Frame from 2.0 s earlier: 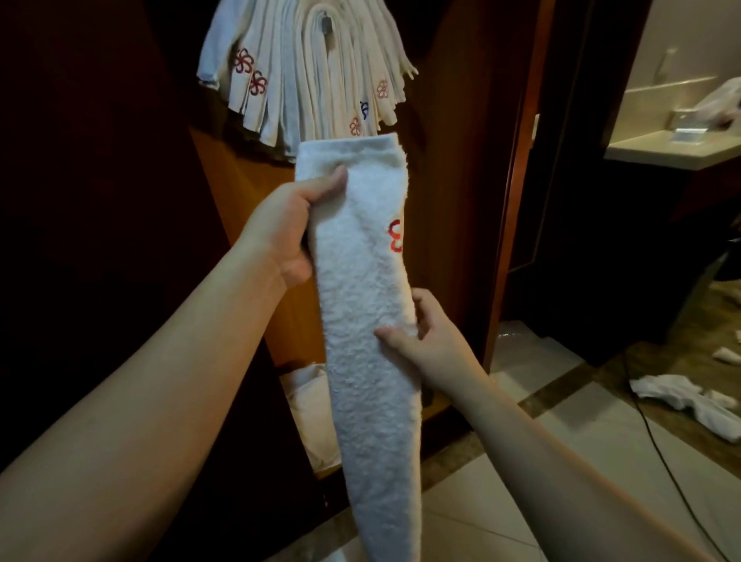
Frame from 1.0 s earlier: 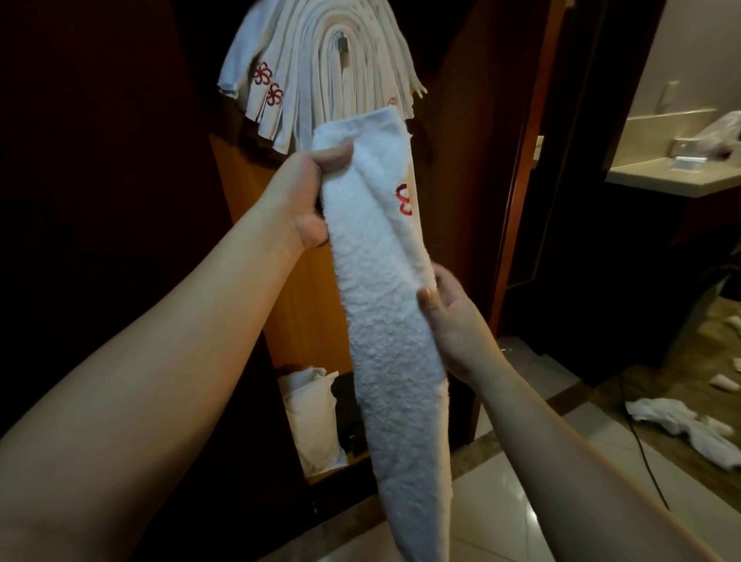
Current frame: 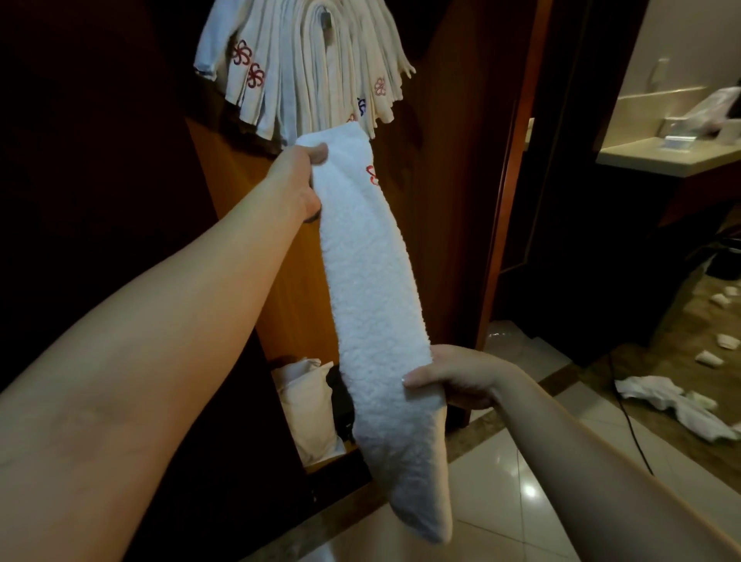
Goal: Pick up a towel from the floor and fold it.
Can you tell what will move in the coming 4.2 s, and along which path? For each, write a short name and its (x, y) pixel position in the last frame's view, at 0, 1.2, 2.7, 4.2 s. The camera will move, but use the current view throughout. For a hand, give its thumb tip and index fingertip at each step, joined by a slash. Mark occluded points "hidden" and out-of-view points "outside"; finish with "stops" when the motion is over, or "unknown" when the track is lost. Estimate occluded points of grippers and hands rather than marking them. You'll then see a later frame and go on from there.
white towel with red flower: (382, 324) (396, 254) (430, 224) (351, 152)
left hand: (337, 157)/(327, 163) (403, 301)/(388, 278) (302, 320)/(304, 296) (326, 247)/(373, 252)
right hand: (399, 388)/(382, 372) (440, 224)/(411, 234) (521, 149)/(507, 158) (371, 127)/(368, 146)

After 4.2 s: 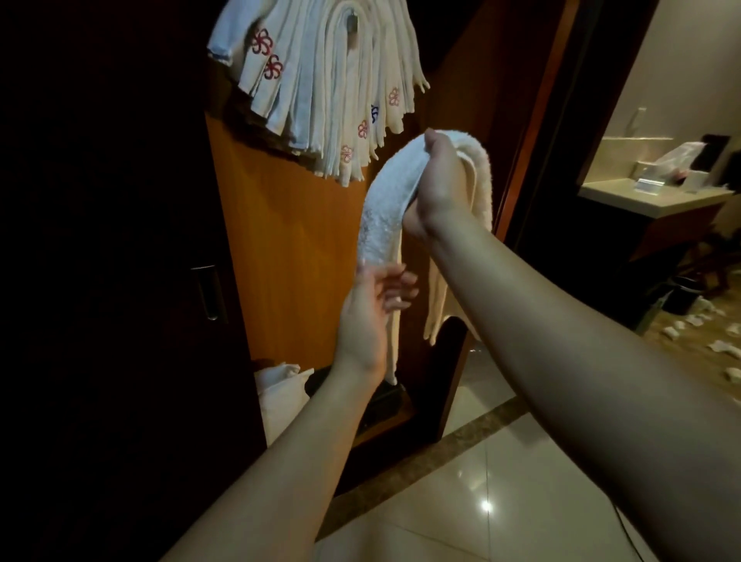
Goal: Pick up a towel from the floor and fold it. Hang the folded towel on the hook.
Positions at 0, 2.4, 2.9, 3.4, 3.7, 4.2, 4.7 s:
white towel with red flower: (411, 162) outside outside outside outside hidden hidden
left hand: (362, 256)/(404, 265) outside (214, 25)/(219, 39) (263, 65)/(270, 70) (353, 123)/(348, 120) (411, 292)/(408, 284) (503, 381)/(499, 376)

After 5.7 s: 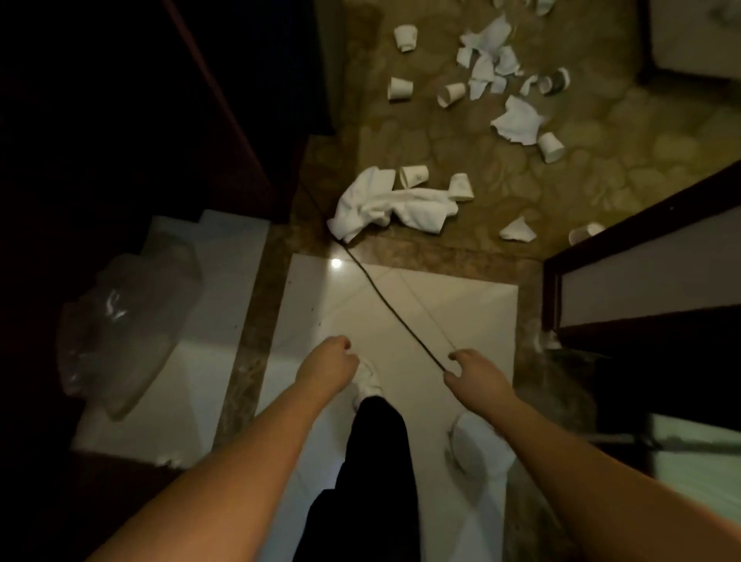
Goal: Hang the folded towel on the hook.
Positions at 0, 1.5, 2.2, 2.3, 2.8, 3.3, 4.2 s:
white towel with purple flower: (388, 204) (397, 188) (383, 67) (380, 31) hidden hidden hidden
left hand: (351, 355)/(347, 343) (386, 198)/(388, 201) (359, 41)/(368, 44) (360, 5)/(370, 6) unknown
right hand: (447, 372)/(452, 355) (394, 218)/(401, 216) (418, 5)/(409, 57) outside unknown

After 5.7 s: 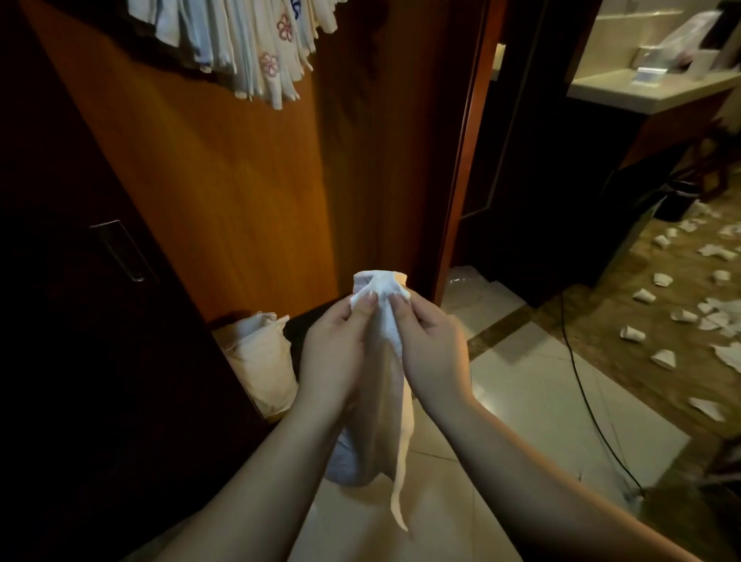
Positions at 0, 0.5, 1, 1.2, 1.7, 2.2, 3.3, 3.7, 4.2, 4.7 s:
white towel with purple flower: (380, 388) (390, 397) (390, 369) (395, 369) (430, 344) (419, 328) (397, 354) (382, 370) (381, 384) (383, 391)
left hand: (374, 290)/(387, 300) (365, 275)/(399, 281) (385, 281)/(398, 271) (386, 291)/(387, 270) (346, 268)/(341, 268) (356, 247)/(349, 240) (366, 253)/(378, 263) (338, 298)/(345, 312) (371, 318)/(368, 321) (381, 303)/(380, 322)
right hand: (394, 292)/(373, 283) (379, 315)/(390, 272) (424, 274)/(407, 262) (433, 260)/(415, 247) (503, 245)/(484, 234) (505, 238)/(492, 225) (468, 268)/(442, 272) (419, 306)/(407, 314) (383, 330)/(371, 328) (393, 324)/(378, 326)

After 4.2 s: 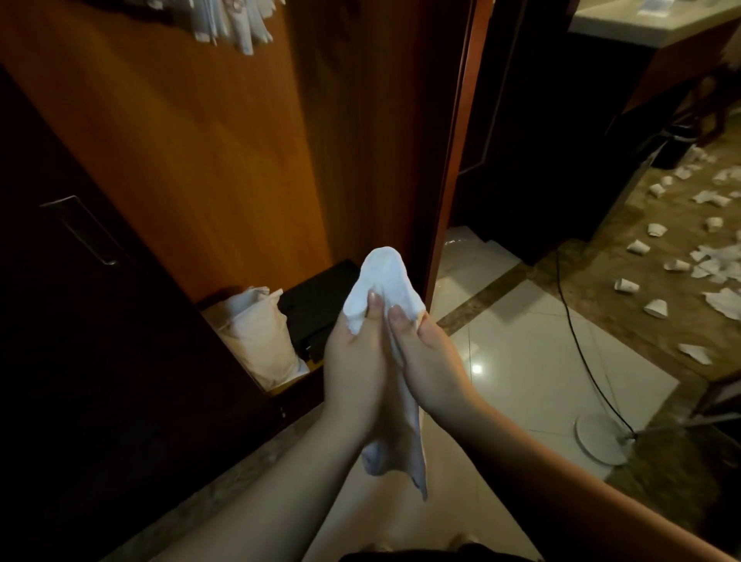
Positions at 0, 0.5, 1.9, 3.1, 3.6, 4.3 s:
white towel with purple flower: (393, 365) (396, 374) (428, 283) (432, 190) (472, 182) (453, 184)
left hand: (377, 294)/(373, 296) (391, 277)/(389, 298) (424, 179)/(428, 186) outside outside outside
right hand: (392, 306)/(377, 303) (403, 299)/(385, 301) (491, 174)/(443, 178) (462, 156)/(429, 145) (528, 100)/(469, 98) (539, 80)/(473, 127)

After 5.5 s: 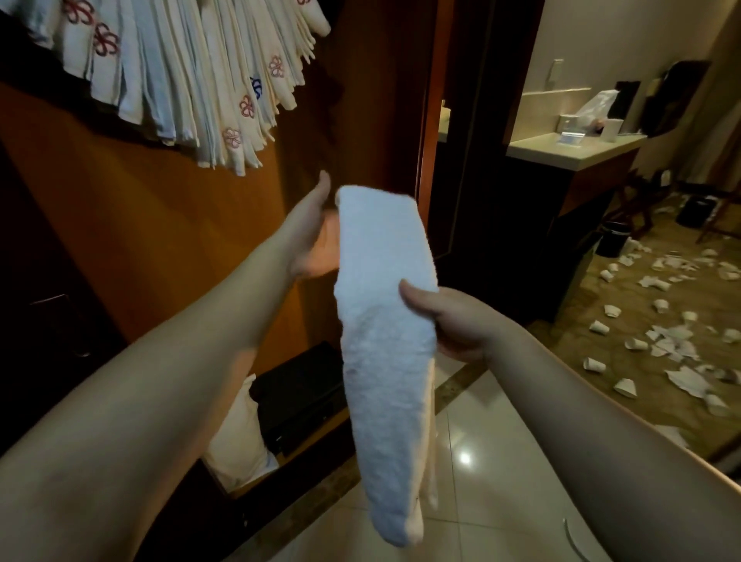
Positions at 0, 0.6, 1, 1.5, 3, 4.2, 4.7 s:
white towel with purple flower: (386, 307) (388, 253) (397, 211) (404, 202) (429, 208) (421, 172) hidden
left hand: (332, 180)/(363, 213) (371, 263)/(359, 248) (374, 256)/(371, 238) (366, 219)/(364, 212) (389, 254)/(398, 213) (299, 311)/(303, 297) unknown
right hand: (394, 289)/(374, 306) (411, 229)/(393, 243) (415, 180)/(403, 197) (425, 188)/(410, 195) (401, 215)/(391, 234) (462, 125)/(445, 132) unknown

